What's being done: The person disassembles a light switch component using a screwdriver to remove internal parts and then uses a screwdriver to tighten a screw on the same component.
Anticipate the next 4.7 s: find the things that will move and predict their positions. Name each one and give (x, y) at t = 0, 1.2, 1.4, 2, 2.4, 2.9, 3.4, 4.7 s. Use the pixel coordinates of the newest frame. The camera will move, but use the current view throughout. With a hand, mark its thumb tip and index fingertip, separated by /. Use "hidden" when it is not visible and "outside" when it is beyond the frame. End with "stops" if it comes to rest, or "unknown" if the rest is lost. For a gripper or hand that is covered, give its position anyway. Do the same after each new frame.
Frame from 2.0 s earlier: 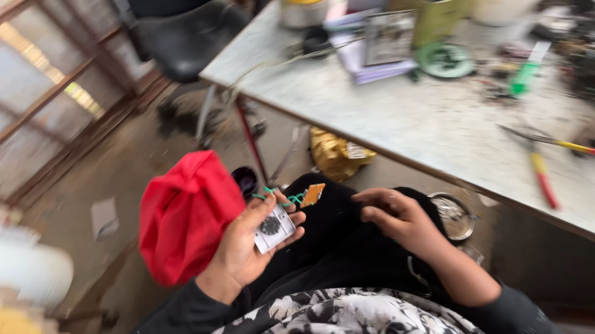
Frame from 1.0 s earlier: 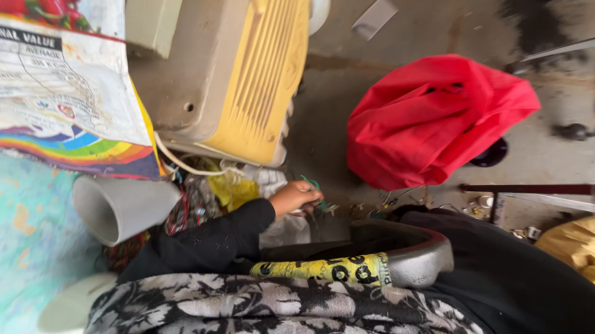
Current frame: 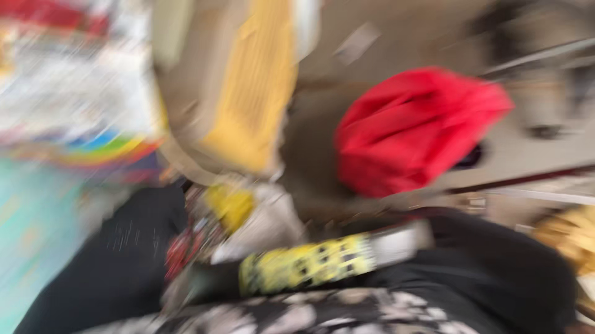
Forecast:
left hand: (264, 227)/(254, 228) outside unknown

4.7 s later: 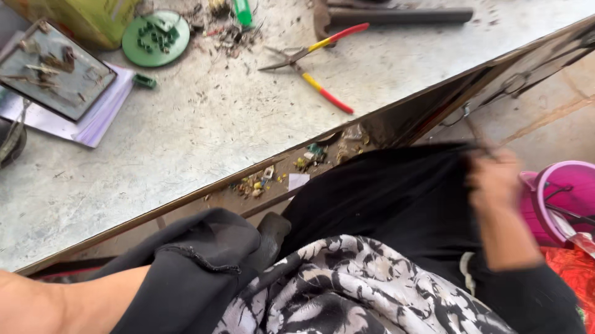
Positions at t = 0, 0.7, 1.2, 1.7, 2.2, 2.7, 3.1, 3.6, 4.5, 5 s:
white switch plate with black rotary core: hidden hidden (27, 318) (484, 183) (483, 238) (472, 236) (454, 222) (440, 216) (444, 223) (449, 227)
green-handled screwdriver: (480, 142) (417, 172) (464, 173) (547, 260) (522, 295) (515, 295) (489, 280) (472, 268) (453, 256) (449, 254)
left hand: (1, 115)/(70, 91) outside/(42, 92) outside/(135, 87) (445, 97)/(549, 132) (452, 170)/(528, 192) (476, 206)/(487, 170) (469, 215)/(468, 166) (398, 170)/(451, 163) (401, 181)/(454, 179) (405, 189)/(456, 181)
right hand: (464, 161)/(463, 153) (421, 178)/(420, 169) (449, 176)/(463, 156) (533, 272)/(567, 220) (506, 304)/(525, 269) (502, 304)/(516, 267) (485, 300)/(488, 255) (473, 298)/(475, 254) (469, 301)/(469, 259) (464, 303)/(468, 260)

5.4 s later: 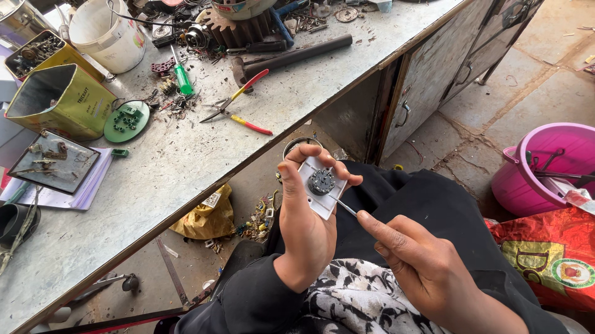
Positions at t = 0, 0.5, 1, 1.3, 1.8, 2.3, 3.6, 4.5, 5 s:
white switch plate with black rotary core: (321, 186) (319, 182) (311, 179) (318, 178) (317, 179) (321, 182) (357, 192) (318, 179) (353, 194)
green-handled screwdriver: (353, 212) (348, 208) (349, 203) (348, 202) (345, 204) (343, 203) (403, 220) (333, 192) (368, 208)
left hand: (279, 168)/(318, 154) (279, 177)/(313, 155) (265, 170)/(301, 154) (272, 167)/(310, 153) (276, 170)/(310, 153) (290, 174)/(313, 157) (338, 166)/(367, 168) (299, 175)/(308, 160) (338, 166)/(367, 175)
right hand: (386, 253)/(364, 213) (375, 244)/(357, 207) (369, 237)/(356, 203) (371, 237)/(356, 203) (371, 241)/(352, 203) (373, 241)/(351, 202) (409, 230)/(385, 206) (361, 237)/(339, 191) (397, 229)/(372, 203)

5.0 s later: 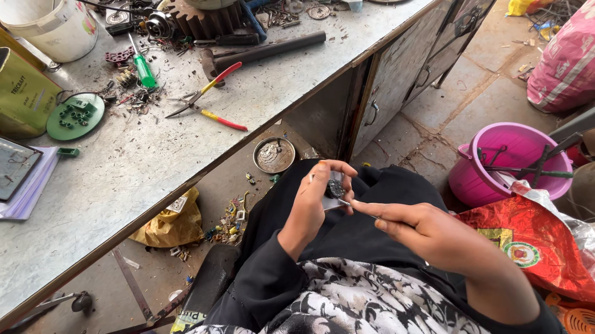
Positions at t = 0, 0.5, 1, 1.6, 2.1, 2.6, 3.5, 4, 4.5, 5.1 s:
white switch plate with black rotary core: (334, 190) (318, 177) (312, 175) (300, 178) (299, 182) (331, 187) (319, 175) (317, 181) (317, 184) (322, 188)
green-handled screwdriver: (349, 204) (369, 204) (346, 205) (336, 207) (317, 195) (343, 199) (346, 185) (343, 191) (343, 195) (348, 202)
left hand: (319, 162)/(347, 171) (292, 155)/(325, 155) (288, 163)/(294, 146) (281, 166)/(281, 162) (262, 166)/(286, 165) (312, 160)/(332, 162) (311, 161)/(310, 150) (287, 158)/(326, 149) (284, 159)/(321, 160) (298, 160)/(328, 165)
right hand: (378, 224)/(352, 199) (382, 216)/(360, 200) (351, 220)/(338, 191) (341, 224)/(329, 191) (340, 226)/(322, 191) (368, 225)/(351, 197) (366, 214)/(352, 182) (362, 217)/(348, 185) (365, 222)/(348, 188) (371, 230)/(353, 200)

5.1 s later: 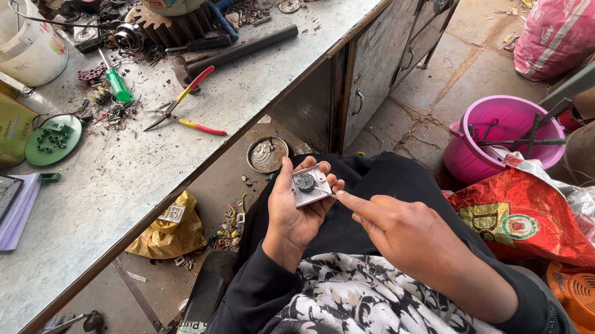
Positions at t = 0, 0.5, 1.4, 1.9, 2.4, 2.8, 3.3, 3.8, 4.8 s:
white switch plate with black rotary core: (309, 185) (307, 185) (292, 184) (303, 186) (297, 186) (281, 186) (280, 184) (293, 188) (272, 196)
green-handled screwdriver: (334, 197) (332, 196) (329, 195) (331, 199) (322, 198) (307, 197) (309, 192) (318, 197) (302, 205)
left hand: (282, 159)/(312, 162) (279, 158)/(311, 161) (256, 159)/(292, 157) (270, 157)/(306, 158) (272, 162)/(299, 163) (256, 169)/(273, 160) (257, 171)/(274, 161) (267, 167)/(290, 163) (243, 173)/(270, 170)
right hand: (359, 222)/(338, 194) (357, 224)/(336, 192) (355, 223)/(336, 192) (355, 228)/(333, 193) (349, 228)/(327, 196) (330, 226)/(312, 192) (330, 222)/(315, 190) (342, 222)/(322, 193) (331, 231)/(308, 198)

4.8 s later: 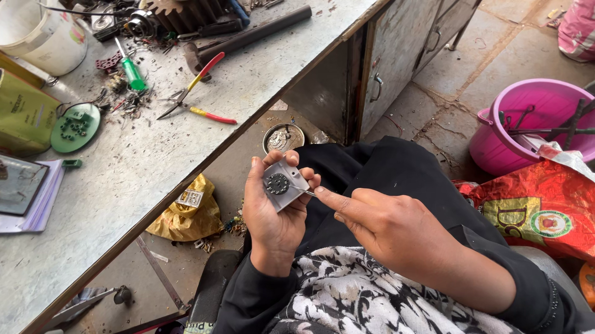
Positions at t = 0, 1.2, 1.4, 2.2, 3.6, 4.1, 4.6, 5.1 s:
white switch plate with black rotary core: (282, 184) (273, 184) (275, 187) (287, 182) (271, 180) (272, 179) (267, 183) (268, 184)
green-handled screwdriver: (311, 194) (299, 191) (295, 190) (313, 191) (296, 188) (293, 185) (288, 189) (287, 190)
left hand: (253, 161)/(280, 158) (245, 168)/(267, 161) (249, 171)/(265, 163) (259, 164)/(282, 158) (239, 168)/(260, 160) (241, 175)/(258, 160) (235, 186)/(255, 168) (231, 182)/(258, 168)
right hand: (342, 221)/(318, 188) (326, 219)/(304, 189) (321, 217)/(300, 187) (340, 218)/(318, 187) (322, 216)/(301, 185) (322, 219)/(300, 180) (324, 223)/(295, 190) (321, 218)/(294, 187)

